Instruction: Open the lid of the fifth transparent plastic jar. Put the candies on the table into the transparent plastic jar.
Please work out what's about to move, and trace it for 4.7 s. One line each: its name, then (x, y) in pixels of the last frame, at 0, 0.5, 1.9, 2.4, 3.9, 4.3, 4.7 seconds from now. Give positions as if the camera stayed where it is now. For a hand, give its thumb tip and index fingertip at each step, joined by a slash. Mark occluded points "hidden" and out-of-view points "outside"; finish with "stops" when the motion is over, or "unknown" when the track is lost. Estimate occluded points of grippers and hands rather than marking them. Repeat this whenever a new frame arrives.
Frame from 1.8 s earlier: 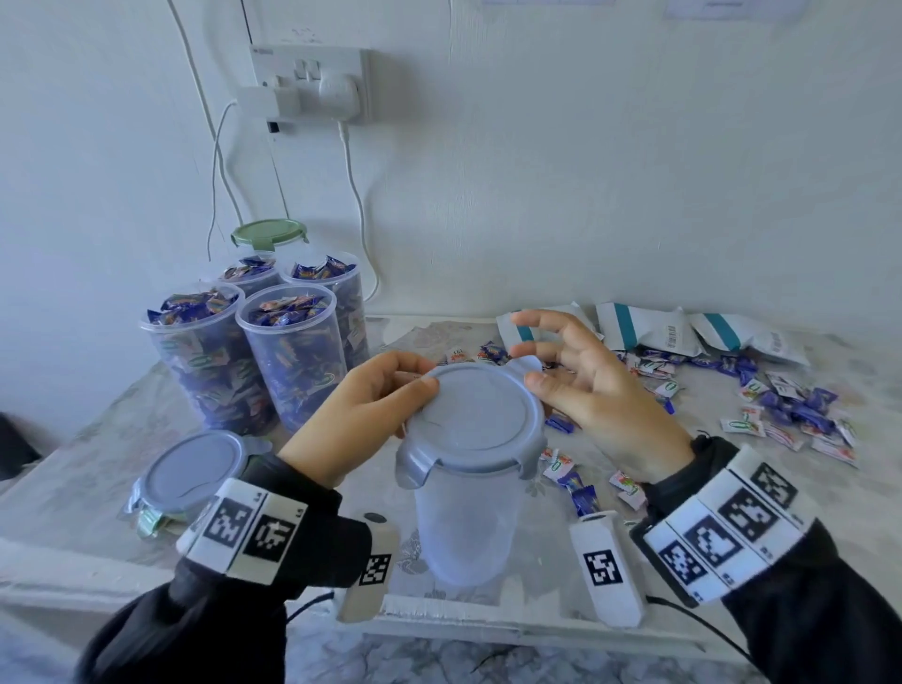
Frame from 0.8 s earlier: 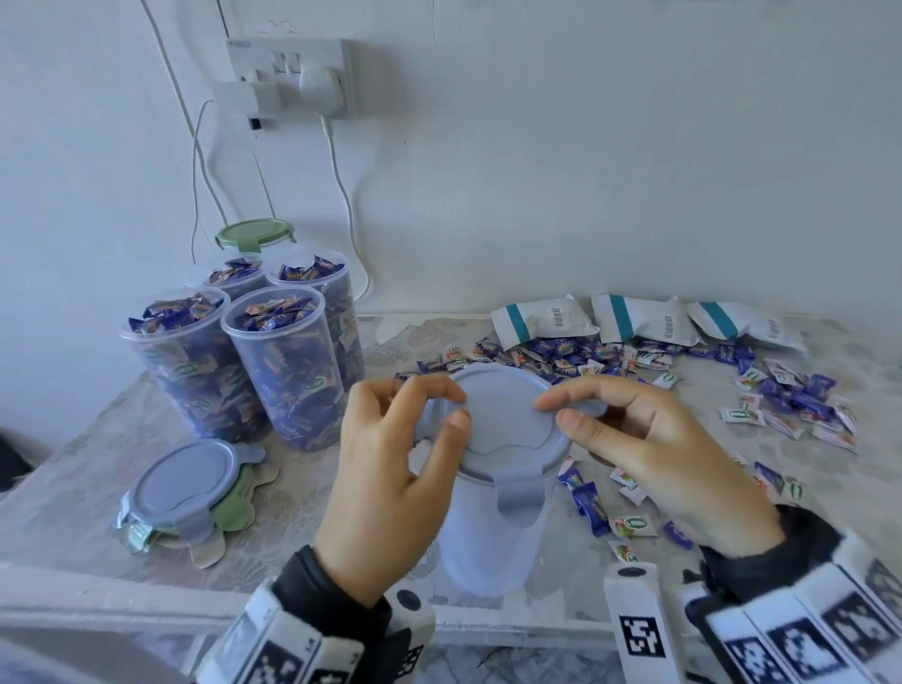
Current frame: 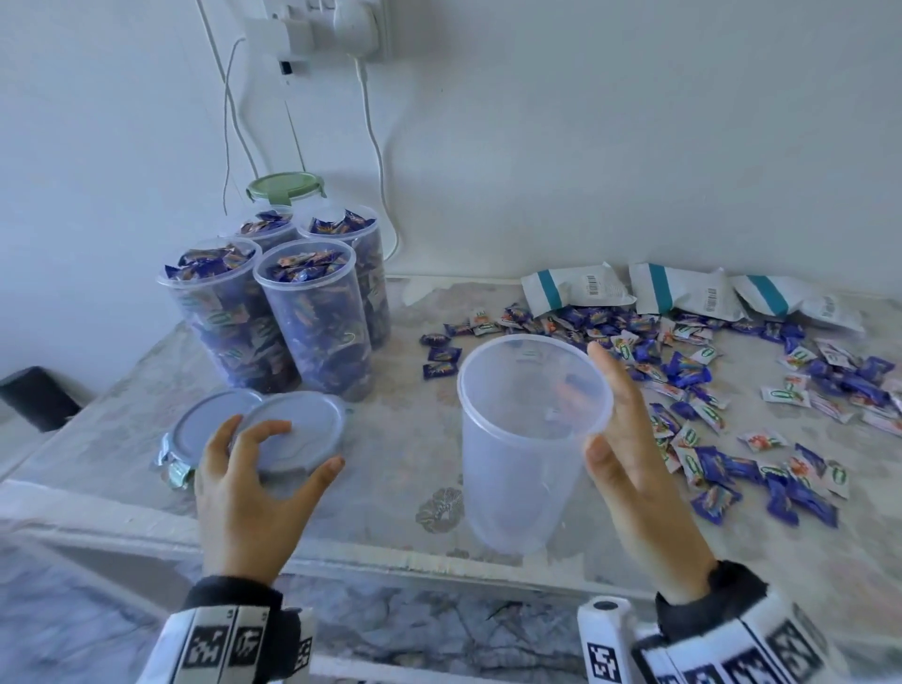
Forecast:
transparent plastic jar: (527, 444) (527, 445) (367, 367) stops
blue-grey clip lid: (290, 432) (270, 444) stops
white bag with teal stripe: (575, 289) (575, 289) (575, 289) (575, 289) (571, 264) stops
pile of wrapped candies: (676, 381) (676, 381) (676, 381) (638, 378) (630, 410) (626, 403) (635, 384)
left hand: (345, 462)/(291, 431) (420, 480)/(383, 398) (389, 406)/(364, 375) (524, 330)/(509, 319) (595, 305)/(593, 303) (635, 311)/(616, 294) (632, 306)/(619, 312)
right hand: (601, 442)/(588, 343) (586, 477)/(611, 362) (426, 365)/(451, 288) (596, 338)/(588, 317) (596, 268)/(573, 249) (594, 262)/(573, 246) (598, 255)/(575, 247)

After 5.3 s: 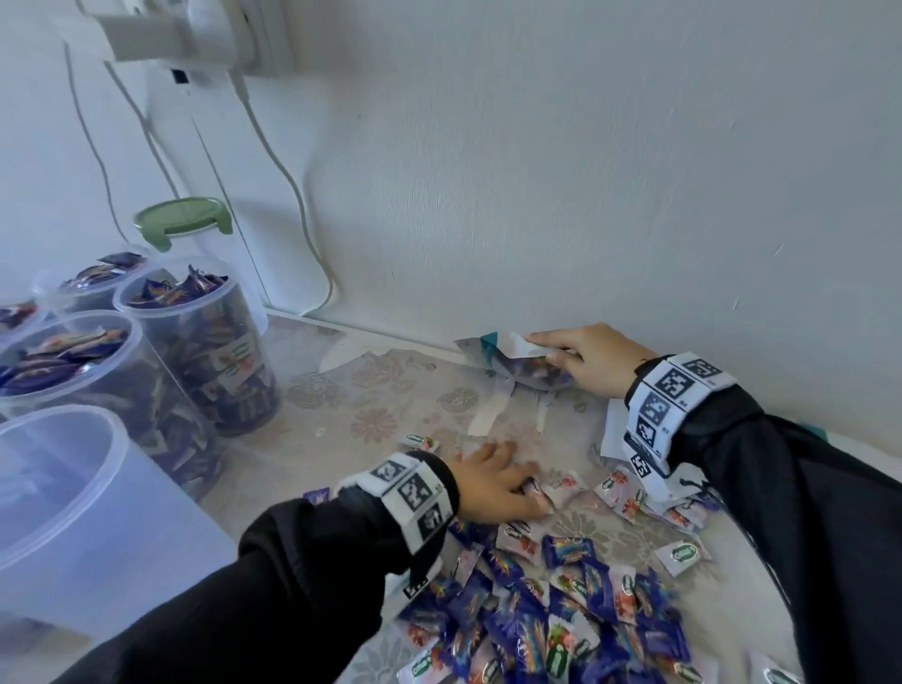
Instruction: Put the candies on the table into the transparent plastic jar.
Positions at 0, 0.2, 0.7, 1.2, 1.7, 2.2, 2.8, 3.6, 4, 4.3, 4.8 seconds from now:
white bag with teal stripe: (517, 357) (516, 363) (513, 398) stops
white bag with teal stripe: (616, 430) (616, 430) (616, 430) (616, 430) (681, 430) (682, 405) (690, 399) (690, 431) stops
white bag with teal stripe: (850, 479) (850, 479) (850, 479) (850, 479) (850, 479) (850, 479) (850, 479) (850, 447) (842, 478) (849, 473) (849, 473)
pile of wrapped candies: (543, 599) (558, 615) (538, 615) (555, 663) (591, 634) (608, 618) (622, 624) (707, 646) (748, 660) (689, 661) (597, 666)
left hand: (544, 506)/(536, 464) (577, 560)/(578, 514) (377, 510)/(334, 478) (504, 658)/(492, 579) (630, 514)/(629, 483) (688, 530)/(666, 447) (750, 586)/(754, 539) (877, 594)/(845, 518) outside (798, 591)/(792, 565) (664, 563)/(636, 485)
right hand: (551, 352)/(526, 335) (550, 359)/(524, 341) (453, 442)/(431, 416) (508, 599)/(463, 555) (729, 471)/(686, 418) (724, 419)/(685, 386) (730, 403)/(705, 378) outside/(876, 432) outside outside (753, 608)/(764, 545)

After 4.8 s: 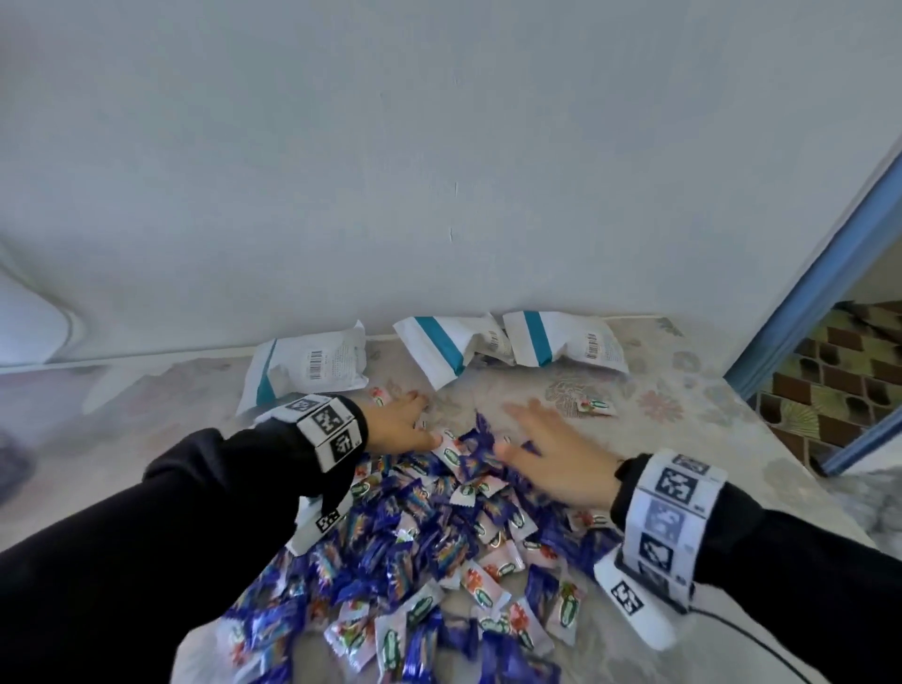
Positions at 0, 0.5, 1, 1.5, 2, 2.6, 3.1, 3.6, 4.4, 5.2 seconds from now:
pile of wrapped candies: (423, 543) (419, 565) (424, 566) (406, 595) (341, 605) stops
handful of wrapped candies: hidden hidden hidden (363, 506) (189, 427) outside outside outside outside hidden
handful of wrapped candies: hidden hidden hidden (431, 504) (352, 469) (120, 558) outside outside outside hidden
left hand: (443, 442)/(421, 398) (410, 557)/(385, 453) (406, 621)/(405, 520) (365, 528)/(364, 483) (167, 460)/(172, 423) outside outside outside outside outside
right hand: (493, 442)/(502, 400) (433, 525)/(442, 441) (448, 647)/(405, 516) (430, 521)/(408, 489) (324, 485)/(327, 467) (76, 580)/(92, 564) outside outside outside outside

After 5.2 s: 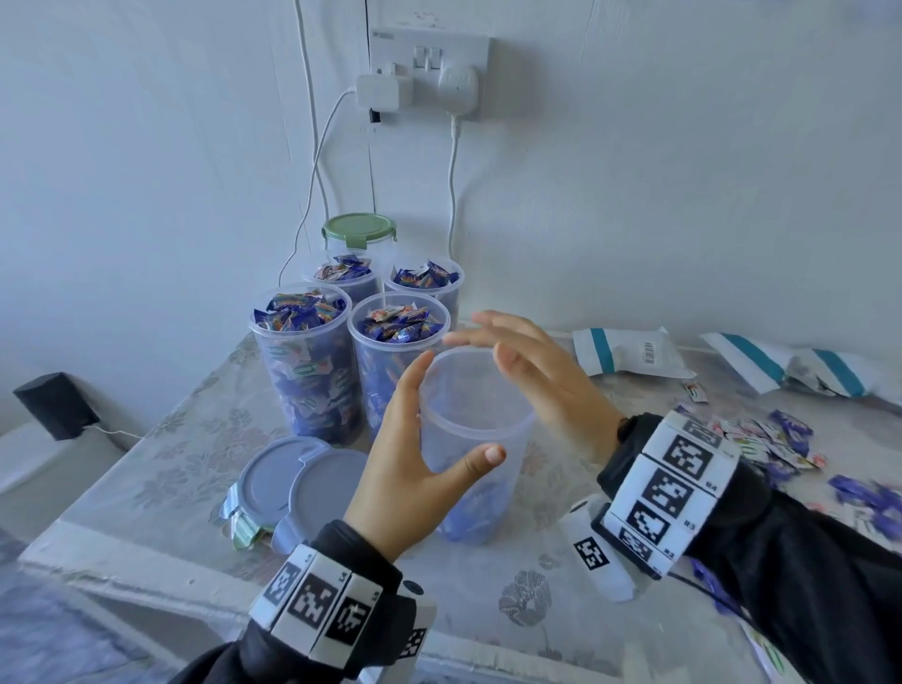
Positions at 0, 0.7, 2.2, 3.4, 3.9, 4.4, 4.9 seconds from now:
transparent plastic jar: (476, 440) (578, 419) (665, 393) stops
pile of wrapped candies: (775, 458) (775, 458) (801, 513) (783, 499) (789, 520) (840, 489) (840, 489)
handful of wrapped candies: hidden hidden hidden hidden (730, 470) (710, 288) (625, 350)
handful of wrapped candies: hidden hidden hidden hidden (771, 484) (789, 446) (748, 350)
left hand: (507, 444)/(436, 348) (592, 455)/(564, 346) (785, 622)/(757, 483) (736, 551)/(731, 486) (710, 481)/(727, 461) (723, 290)/(720, 270) (674, 352)/(642, 323)
right hand: (503, 338)/(446, 335) (647, 380)/(628, 335) (829, 562)/(797, 493) (782, 563)/(748, 487) (769, 488)/(742, 467) (759, 451)/(757, 447) (720, 358)/(732, 363)

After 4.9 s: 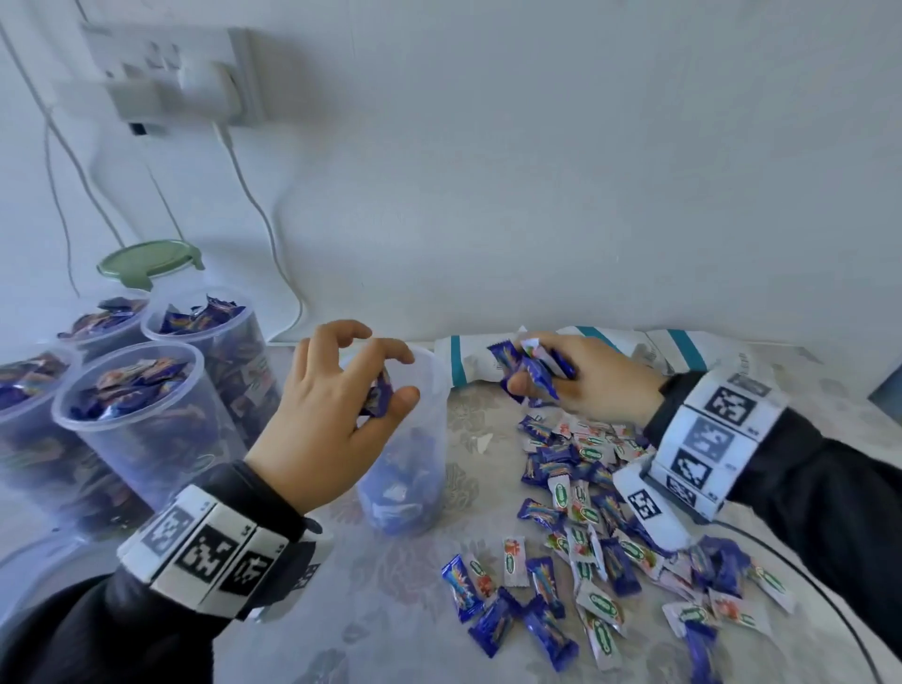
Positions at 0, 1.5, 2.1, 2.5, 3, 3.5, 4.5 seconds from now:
pile of wrapped candies: (592, 536) (592, 536) (601, 533) (607, 531) (624, 541) (605, 549) (569, 568)
left hand: (416, 393)/(409, 353) (516, 442)/(509, 373) (560, 414)/(550, 399) (584, 422)/(555, 388) (632, 589)/(588, 464) (588, 567)/(572, 483) (449, 290)/(436, 280)
right hand: (504, 379)/(516, 384) (564, 373)/(548, 380) (606, 488)/(581, 450) (667, 478)/(641, 435) (637, 556)/(601, 464) (631, 611)/(592, 490) (578, 459)/(567, 453)

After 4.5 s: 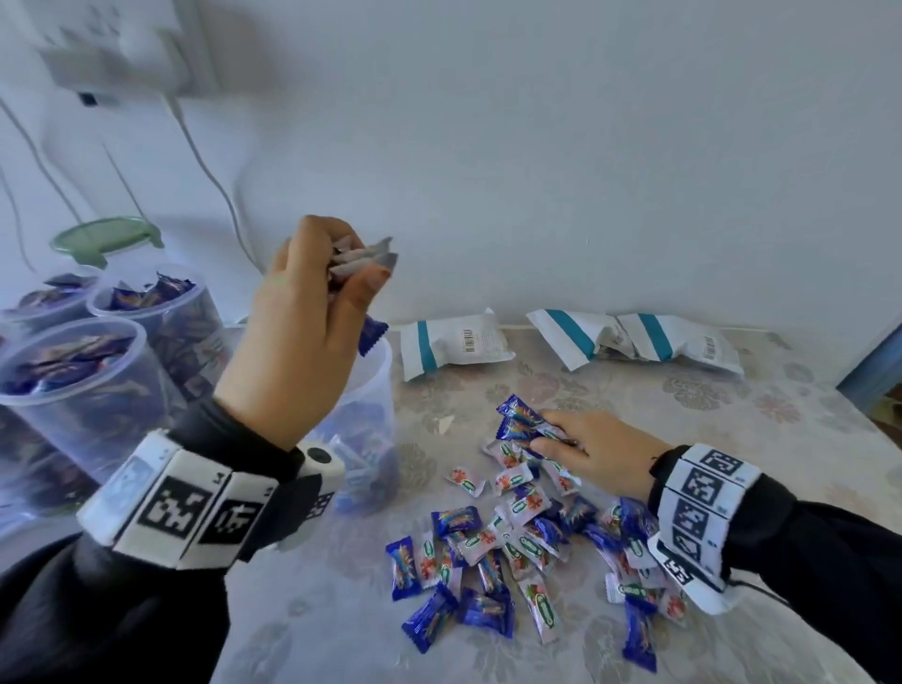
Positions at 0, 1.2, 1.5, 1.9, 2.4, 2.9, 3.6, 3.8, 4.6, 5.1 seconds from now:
pile of wrapped candies: (524, 543) (524, 543) (524, 543) (524, 543) (549, 536) (546, 549) (557, 567) (572, 582) (552, 567) (558, 569)
handful of wrapped candies: (533, 427) (341, 275) (326, 377) hidden hidden hidden hidden hidden hidden hidden
left hand: (371, 263)/(362, 253) (353, 391)/(294, 315) (346, 398)/(300, 315) (422, 390)/(428, 336) (539, 507)/(515, 442) (504, 525)/(481, 461) (533, 632)/(445, 532) (563, 666)/(437, 528) (525, 602)/(511, 545) (537, 620)/(524, 564)
right hand: (527, 439)/(521, 434) (278, 271)/(311, 291) (296, 291)/(286, 318) (485, 341)/(463, 352) (553, 459)/(526, 446) (584, 523)/(543, 491) (642, 594)/(614, 527) (681, 627)/(672, 533) (598, 608)/(584, 521) outside/(590, 567)

